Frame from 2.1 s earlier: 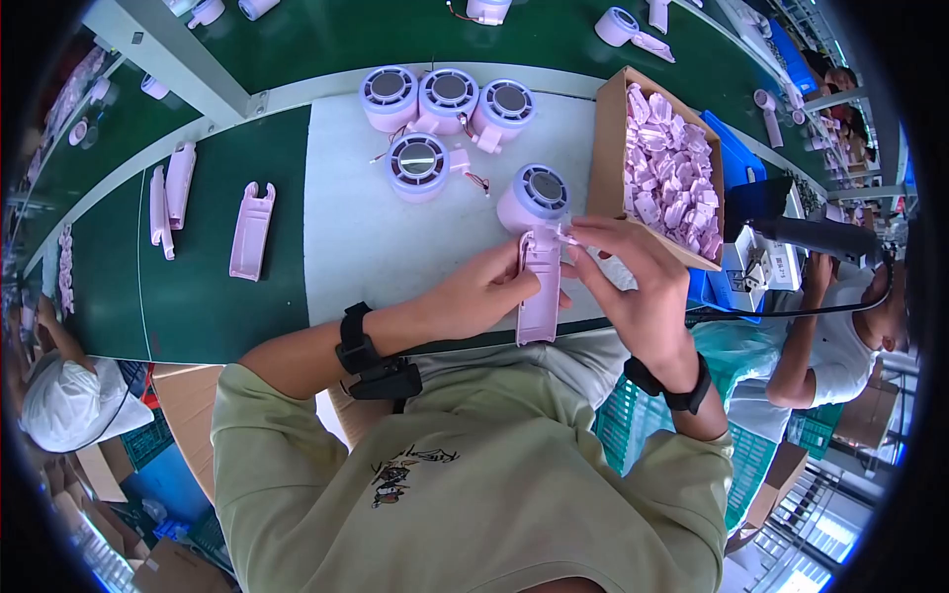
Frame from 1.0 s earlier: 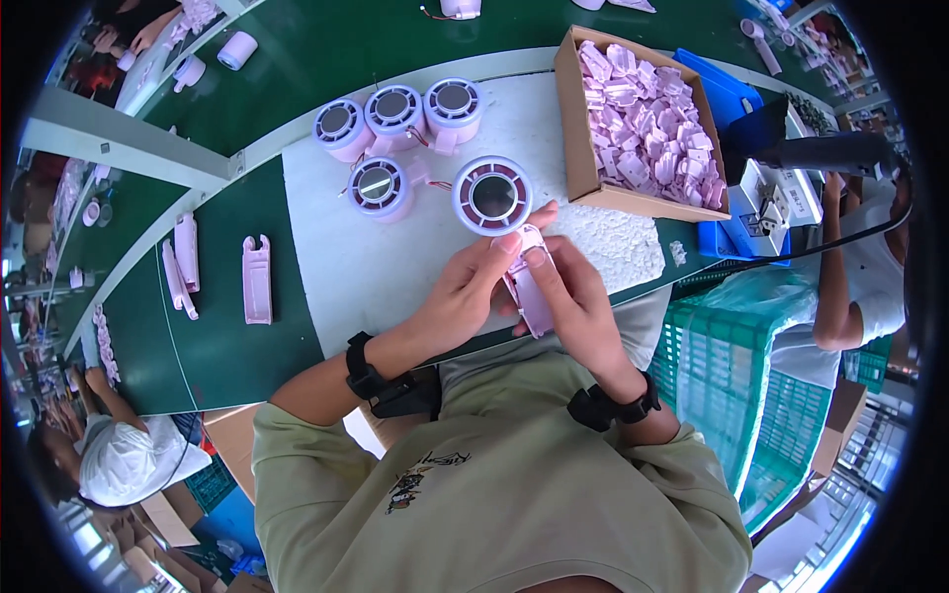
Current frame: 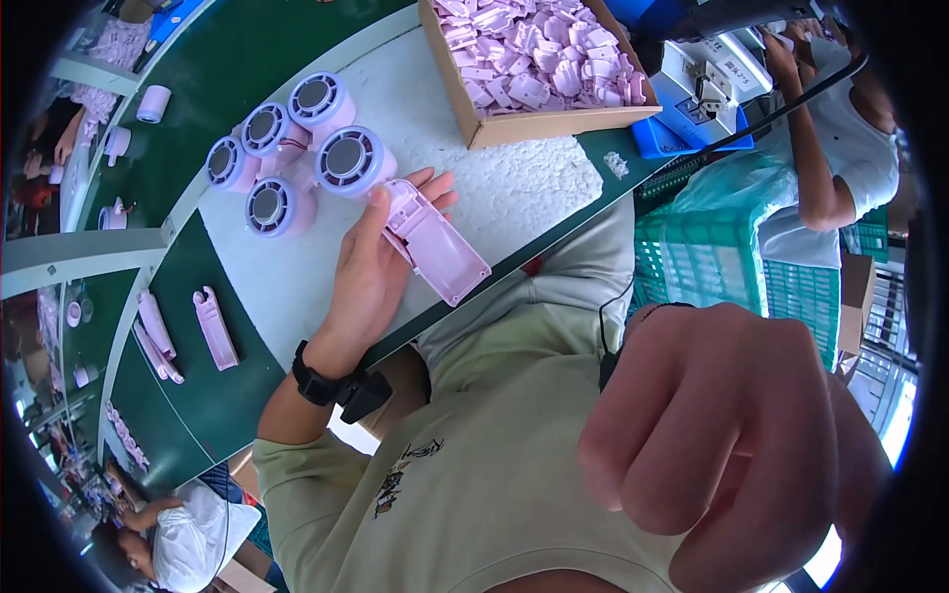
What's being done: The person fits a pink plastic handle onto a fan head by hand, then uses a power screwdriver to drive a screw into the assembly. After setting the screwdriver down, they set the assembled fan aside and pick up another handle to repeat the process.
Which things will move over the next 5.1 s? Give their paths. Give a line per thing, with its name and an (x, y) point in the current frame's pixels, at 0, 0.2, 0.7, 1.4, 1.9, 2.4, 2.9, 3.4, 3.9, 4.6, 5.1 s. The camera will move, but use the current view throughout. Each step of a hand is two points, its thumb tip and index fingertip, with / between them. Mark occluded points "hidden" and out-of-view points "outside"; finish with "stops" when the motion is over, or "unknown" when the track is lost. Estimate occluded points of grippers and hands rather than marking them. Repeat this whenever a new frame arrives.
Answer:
pink and lavender fan head: (354, 162) (354, 162) (332, 161) (344, 165) (380, 148) (388, 147) (368, 163) (367, 159) (364, 166) (403, 145) outside
pink plastic handle shell: (437, 246) (440, 249) (420, 247) (418, 261) (406, 261) (434, 254) (433, 262) (433, 259) (435, 261) (439, 263) outside
black power screwdriver: (749, 12) (749, 12) (749, 12) (787, 53) (828, 100) (764, 152) (582, 138) (571, 129) (520, 157) (811, 144) (819, 120)
small pink hinge cover: (402, 200) (404, 202) (406, 202) (417, 210) (410, 217) (443, 199) (451, 204) (450, 200) (450, 199) (442, 200) hidden
left hand: (372, 185)/(428, 174) (376, 188)/(431, 177) (377, 190)/(433, 178) (394, 198)/(448, 195) (386, 202)/(442, 209) (415, 181)/(468, 192) (415, 177)/(471, 187) (418, 174)/(473, 187) (424, 179)/(474, 195) (428, 171)/(463, 200) outside/(316, 10)
right hand: (676, 475)/(713, 450) (672, 491)/(720, 480) (729, 579)/(783, 567) (765, 19)/(765, 5) (803, 62)/(808, 57) (826, 109)/(805, 63) (633, 80)/(594, 16) (615, 85)/(581, 22) (580, 90)/(523, 64) (766, 119)/(743, 73) (772, 95)/(773, 78)

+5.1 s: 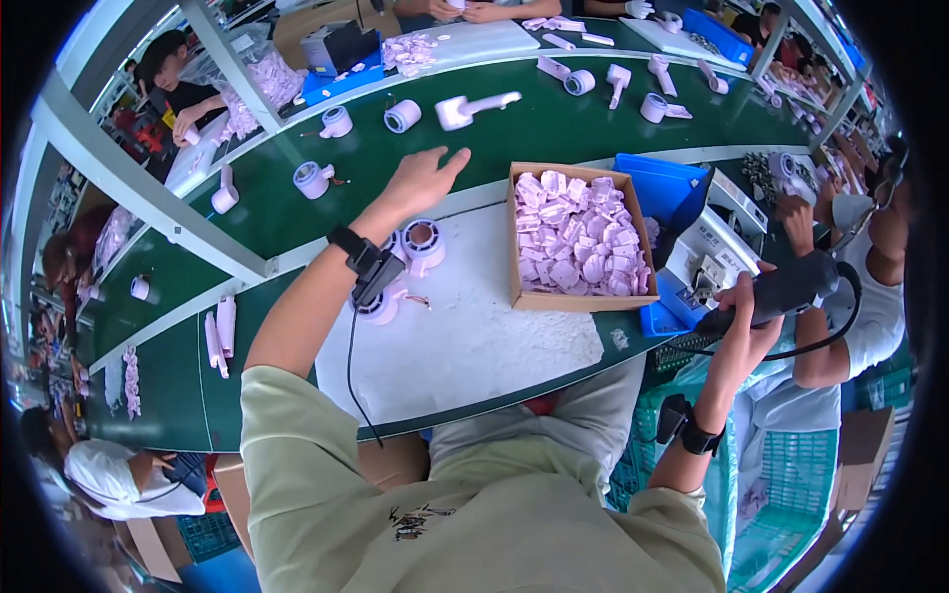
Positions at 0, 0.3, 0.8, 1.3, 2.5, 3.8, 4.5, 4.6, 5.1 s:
black power screwdriver: (776, 292) (767, 278) (712, 213) stops
pink plastic handle shell: (281, 356) (281, 356) (288, 349) (443, 360) (457, 353) (471, 357) (473, 364) stops
pink and lavender fan head: (423, 243) (423, 243) (423, 243) (438, 245) (461, 292) (452, 293) stops
small pink hinge cover: hidden hidden hidden hidden hidden (521, 283) (464, 325) (467, 324) (474, 335)
left hand: (461, 154)/(439, 158) (295, 243)/(299, 237) (302, 349)/(277, 327) (465, 362)/(475, 354) (491, 371)/(496, 342) (474, 347)/(490, 323) (475, 344)/(493, 339) (463, 324)/(489, 330) (457, 325)/(498, 321)
right hand: (745, 278)/(754, 262) (750, 266)/(766, 251) (507, 255)/(516, 291) (427, 256)/(443, 221) (462, 346)/(455, 328) (529, 298)/(524, 274) (483, 355)/(468, 331) (485, 356)/(470, 332) (479, 347)/(465, 360)

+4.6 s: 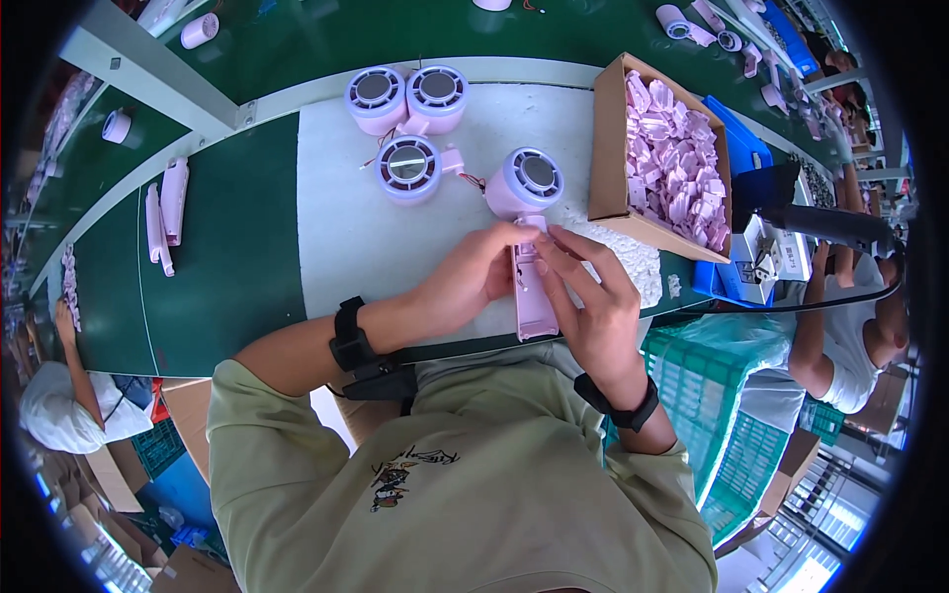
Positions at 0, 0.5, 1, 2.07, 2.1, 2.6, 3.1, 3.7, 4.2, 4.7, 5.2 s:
black power screwdriver: (830, 225) (830, 225) (830, 225) (838, 332) (841, 338) (842, 312) (848, 346) (851, 325) (823, 333) (733, 279) (730, 273)
pink plastic handle shell: (534, 286) (548, 297) (536, 291) (528, 302) (528, 301) (526, 303) (530, 303) (533, 299) (520, 305) stops
pink and lavender fan head: (525, 182) (536, 191) (517, 183) (557, 204) (558, 204) (558, 205) (560, 205) (561, 203) (553, 202) stops
small pink hinge cover: (532, 228) (547, 248) (523, 239) (530, 257) (532, 255) (532, 257) (535, 259) (532, 255) (534, 255) (548, 260) (550, 261)
left hand: (530, 228)/(553, 241) (536, 232)/(574, 235) (515, 216)/(554, 235) (523, 234)/(550, 271) (524, 233)/(550, 270) (528, 233)/(552, 271) (529, 234)/(554, 271) (530, 233)/(552, 271) (525, 229)/(552, 267) (546, 231)/(564, 265) unknown
right hand: (547, 275)/(543, 242) (554, 266)/(522, 276) (688, 273)/(701, 243) (834, 281)/(847, 281) (835, 285)/(848, 284) (835, 272)/(851, 275) (852, 302)/(864, 310) (854, 288)/(864, 290) (832, 295)/(816, 292) (730, 236)/(740, 230) (723, 230)/(755, 180)

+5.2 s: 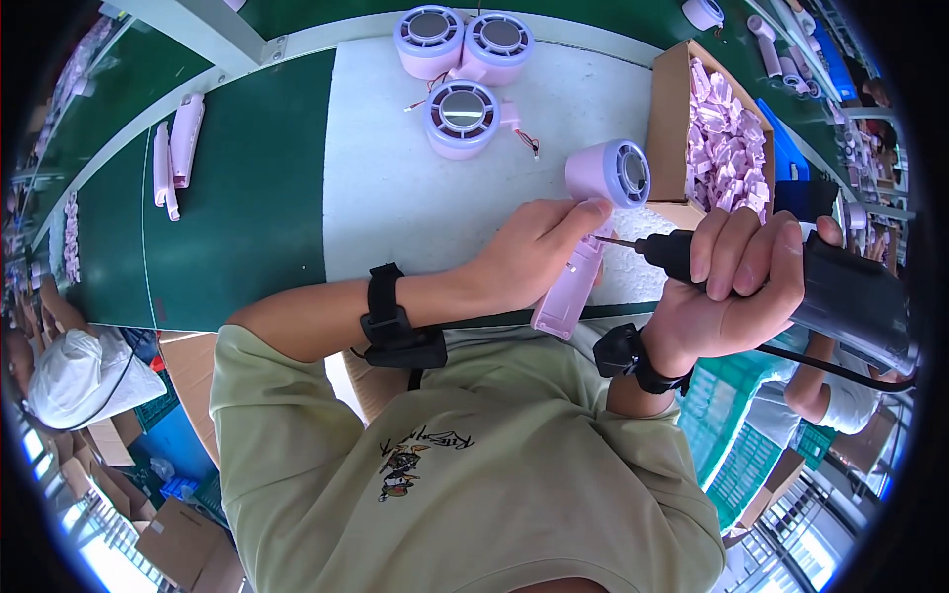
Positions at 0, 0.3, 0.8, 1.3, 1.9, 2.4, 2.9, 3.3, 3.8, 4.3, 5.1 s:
black power screwdriver: (783, 280) (783, 278) (770, 278) (747, 263) (841, 373) (852, 354) (860, 296) stops
pink plastic handle shell: (569, 286) (570, 287) (565, 285) (558, 280) (608, 90) (745, 49) stops
pink and lavender fan head: (610, 175) (611, 176) (605, 174) (602, 163) (646, 35) (716, 14) stops
pink and lavender fan head: hidden hidden hidden hidden (778, 47) (778, 47) (778, 47) (778, 47) (770, 21) outside (652, 244)
pink plastic handle shell: hidden hidden hidden hidden hidden hidden (179, 135) (233, 151) (270, 156) (236, 142) (544, 304)
pink plastic handle shell: hidden hidden hidden hidden hidden hidden hidden hidden (295, 154) (258, 166) (258, 166)
pink plastic handle shell: hidden hidden hidden hidden hidden hidden hidden hidden (302, 181) (279, 188) (279, 188)
right hand: (786, 236)/(819, 194) (789, 238)/(820, 195) (774, 240)/(807, 199) (761, 260)/(776, 219) (818, 333)/(827, 314) (831, 328)/(843, 323) (788, 94)/(746, 113) outside (729, 49)/(748, 45) outside (617, 277)/(625, 244)

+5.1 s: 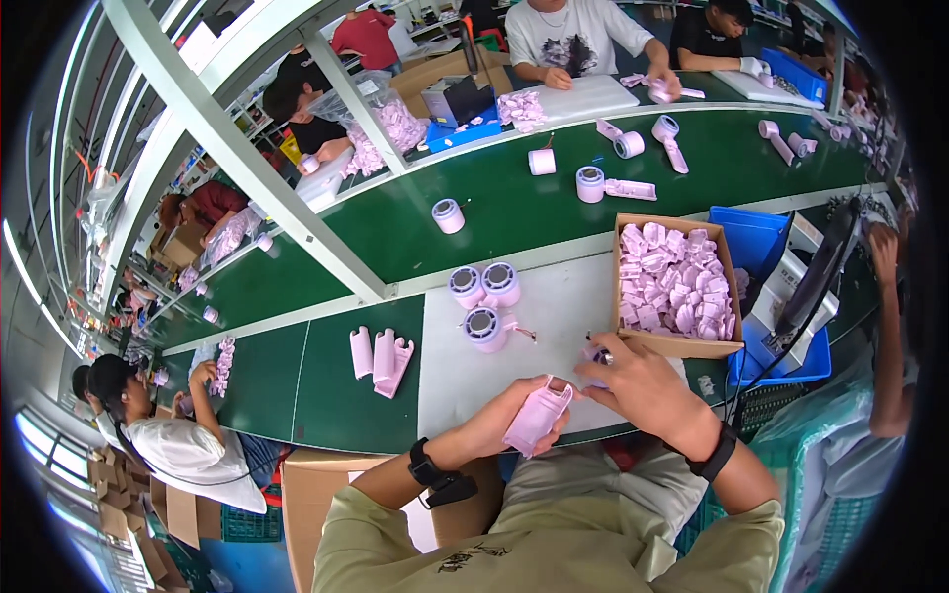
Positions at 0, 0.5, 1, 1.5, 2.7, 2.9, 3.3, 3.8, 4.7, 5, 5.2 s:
black power screwdriver: (820, 274) (820, 274) (820, 274) (820, 274) (820, 274) (820, 274) (820, 274) (820, 274) (874, 319) (851, 303) (810, 362)
pink and lavender fan head: (596, 360) (613, 354) (615, 390) (607, 374) (577, 334) (583, 336) (574, 333) (550, 327) (582, 335) stops
pink plastic handle shell: (537, 417) (564, 406) (559, 426) (565, 431) (589, 410) (590, 412) (579, 404) (569, 401) (552, 405) (549, 403) (562, 408)
left hand: (549, 383)/(574, 392) (578, 390)/(581, 412) (593, 424)/(590, 433) (595, 405)/(600, 427) (581, 386)/(599, 375) (585, 395)/(601, 381) (574, 360)/(601, 368) (558, 358)/(586, 360) (567, 361)/(587, 384) (563, 356)/(586, 380) (569, 355)/(594, 379)
right hand: (597, 395)/(591, 370) (605, 392)/(602, 341) (615, 424)/(613, 372) (636, 389)/(604, 363) (593, 387)/(581, 366) (589, 389)/(575, 369) (582, 375)/(590, 356) (589, 391)/(605, 362) (850, 283)/(853, 269) (831, 276)/(832, 269) (817, 323)/(812, 312)

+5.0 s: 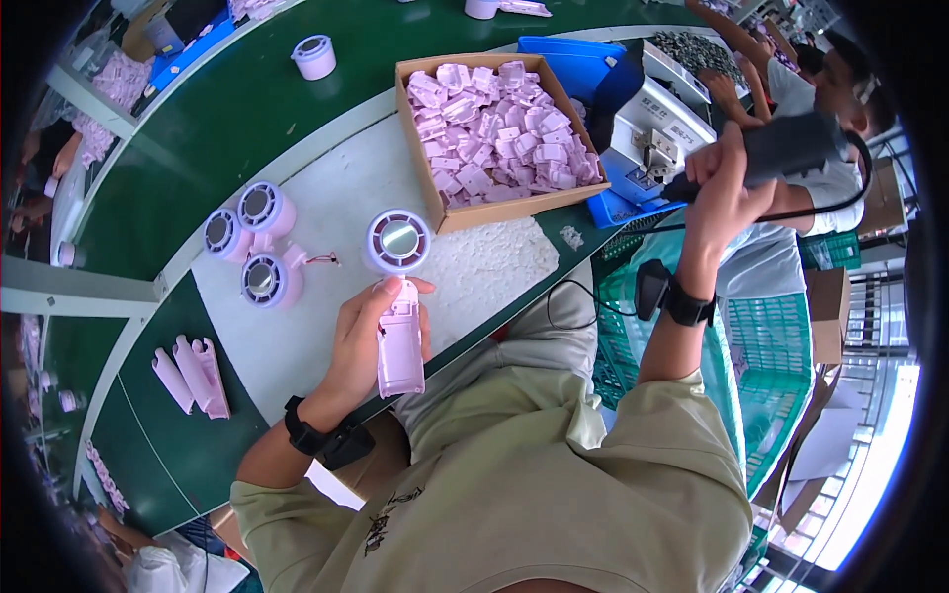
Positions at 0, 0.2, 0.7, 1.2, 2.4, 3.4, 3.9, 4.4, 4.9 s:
black power screwdriver: (764, 154) (747, 230) (523, 287) (482, 286) (718, 159) (694, 76) stops
pink and lavender fan head: (397, 242) (398, 236) (413, 243) (409, 247) (398, 17) stops
pink plastic handle shell: (399, 341) (410, 338) (433, 345) (431, 346) (380, 4) stops
pink plastic handle shell: (193, 372) (193, 372) (193, 372) (193, 372) (193, 372) (183, 359) (422, 346) (437, 314) (431, 319)
pink and lavender fan head: (268, 280) (268, 280) (268, 280) (268, 280) (268, 280) (266, 270) (432, 214) (429, 237) (390, 228)
left hand: (387, 278)/(429, 291) (395, 273)/(439, 286) (407, 278)/(450, 291) (404, 279)/(444, 295) (246, 263)/(239, 245) (186, 347)/(172, 331) (433, 329)/(448, 305) (473, 315)/(474, 301) (414, 285)/(443, 246)
right hand: (735, 123)/(734, 115) (753, 185)/(744, 170) (546, 229)/(513, 189) (499, 231)/(473, 215) (684, 146)/(686, 126) (307, 293)/(257, 282) (430, 237)/(457, 173) (450, 278)/(432, 225) (452, 313)/(431, 306)

